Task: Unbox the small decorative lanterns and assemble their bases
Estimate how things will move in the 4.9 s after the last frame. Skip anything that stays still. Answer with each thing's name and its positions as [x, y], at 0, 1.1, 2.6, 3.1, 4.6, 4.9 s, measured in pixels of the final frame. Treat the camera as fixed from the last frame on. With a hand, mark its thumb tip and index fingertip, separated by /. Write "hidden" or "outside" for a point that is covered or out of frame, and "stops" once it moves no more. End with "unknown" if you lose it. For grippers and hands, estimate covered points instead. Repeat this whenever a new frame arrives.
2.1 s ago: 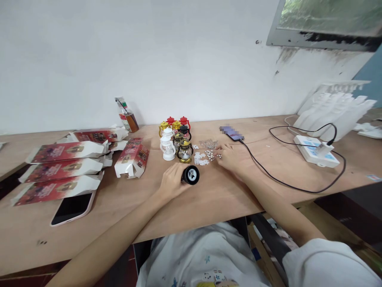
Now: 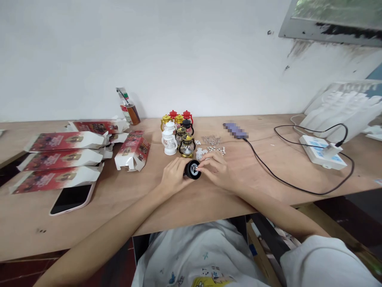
left hand: [196, 173]/[192, 163] [197, 174]/[193, 163] [195, 172]/[191, 162] [191, 171]/[187, 157] [200, 178]/[197, 162] [195, 173]/[191, 157]
right hand: [198, 167]/[200, 168] [205, 172]/[196, 168] [202, 171]/[194, 166] [204, 161]/[202, 153] [197, 180]/[199, 174] [202, 176]/[194, 175]

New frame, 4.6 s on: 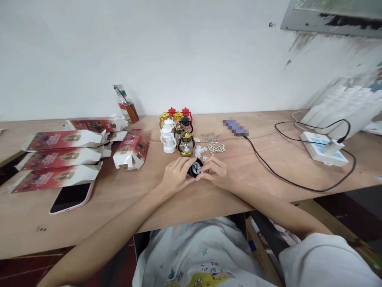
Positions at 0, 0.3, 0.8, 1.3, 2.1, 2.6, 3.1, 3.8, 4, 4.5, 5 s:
black mini lantern: [194, 167] [190, 164] [192, 166] [193, 168] [192, 167] [183, 161] [178, 157] [177, 156] [178, 157] [178, 158] [173, 155]
small white battery cover: [197, 170] [193, 168] [195, 167] [195, 168] [193, 168] [185, 161] [179, 157] [177, 157] [178, 157] [179, 158] hidden
left hand: [199, 176]/[196, 160] [195, 171]/[190, 155] [197, 173]/[193, 158] [197, 174]/[195, 160] [193, 170]/[192, 167] [183, 164]/[182, 159] [175, 163]/[177, 157] [173, 162]/[176, 156] [173, 162]/[177, 157] [173, 161]/[179, 156] [183, 161]/[184, 163]
right hand: [196, 178]/[199, 172] [201, 173]/[193, 173] [200, 172]/[197, 171] [199, 173]/[197, 173] [207, 153]/[205, 148] [219, 141]/[217, 140] [203, 143]/[203, 143] [198, 141]/[197, 142] [198, 142]/[198, 142] [198, 136]/[194, 136] [192, 165]/[193, 170]

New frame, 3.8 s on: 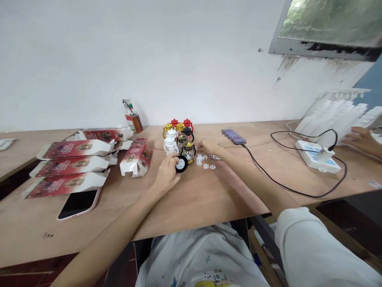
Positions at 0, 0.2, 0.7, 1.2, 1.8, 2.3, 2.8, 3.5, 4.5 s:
small white battery cover: [180, 164] [181, 164] [182, 166] hidden hidden [189, 173] hidden hidden hidden
left hand: [176, 169]/[179, 164] [176, 169]/[180, 164] [176, 168]/[182, 163] [186, 167]/[187, 170] [187, 171]/[188, 174] [188, 171]/[189, 171] stops
right hand: [199, 150]/[198, 150] [199, 150]/[199, 150] [199, 145]/[195, 145] [194, 172]/[195, 176] [193, 176]/[196, 182] [192, 175]/[196, 181] [192, 174]/[195, 180] [193, 173]/[194, 179] [192, 175]/[191, 177]

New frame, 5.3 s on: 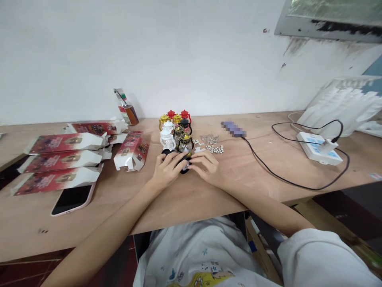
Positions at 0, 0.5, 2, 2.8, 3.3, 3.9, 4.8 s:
left hand: [184, 163]/[186, 162] [186, 165]/[188, 163] [186, 167]/[189, 165] [184, 165]/[186, 155] [176, 151]/[181, 158] [175, 157]/[180, 154] [173, 155]/[178, 152]
right hand: [190, 166]/[189, 164] [189, 167]/[187, 159] [189, 168]/[189, 164] [208, 145]/[205, 146] [212, 142]/[211, 141] [224, 132]/[222, 133] [221, 134]/[220, 135]

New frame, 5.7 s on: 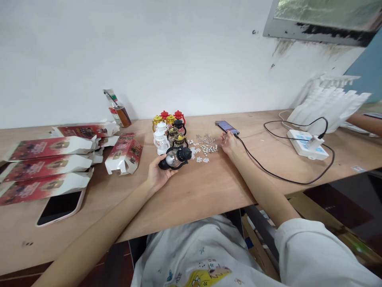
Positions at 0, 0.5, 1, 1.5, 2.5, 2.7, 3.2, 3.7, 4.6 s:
thin wire lantern handle: [221, 140] [223, 141] [223, 142] [215, 134] [202, 141] [197, 144] [195, 144] [196, 146] [196, 150]
left hand: [167, 157]/[172, 154] [167, 156]/[172, 153] [168, 156]/[172, 153] [168, 156]/[171, 153] [172, 155]/[171, 154] [172, 156]/[170, 155] [172, 155]/[171, 153] [175, 157]/[173, 151] [178, 160]/[174, 155]
right hand: [227, 131]/[228, 133] [229, 131]/[229, 132] [226, 130]/[226, 132] [216, 132]/[214, 133] [203, 140]/[204, 140] [199, 145]/[200, 145] [198, 145]/[200, 145] [197, 146]/[195, 142] [198, 147]/[192, 147]

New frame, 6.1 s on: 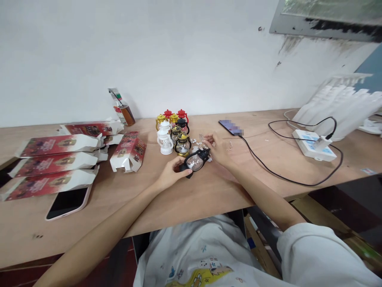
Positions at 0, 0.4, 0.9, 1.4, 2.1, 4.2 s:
black mini lantern: [195, 161] [194, 161] [186, 156] [184, 159] [184, 159] [183, 162]
red and white cardboard box: [128, 153] [128, 153] [128, 153] [126, 151] hidden [169, 94]
left hand: [193, 171]/[189, 165] [192, 170]/[188, 165] [188, 168]/[185, 166] [150, 149]/[147, 143] unknown
right hand: [203, 140]/[204, 139] [206, 138]/[206, 137] [192, 163]/[188, 164] [186, 178]/[181, 174] [187, 172]/[185, 173] [185, 109]/[178, 88]

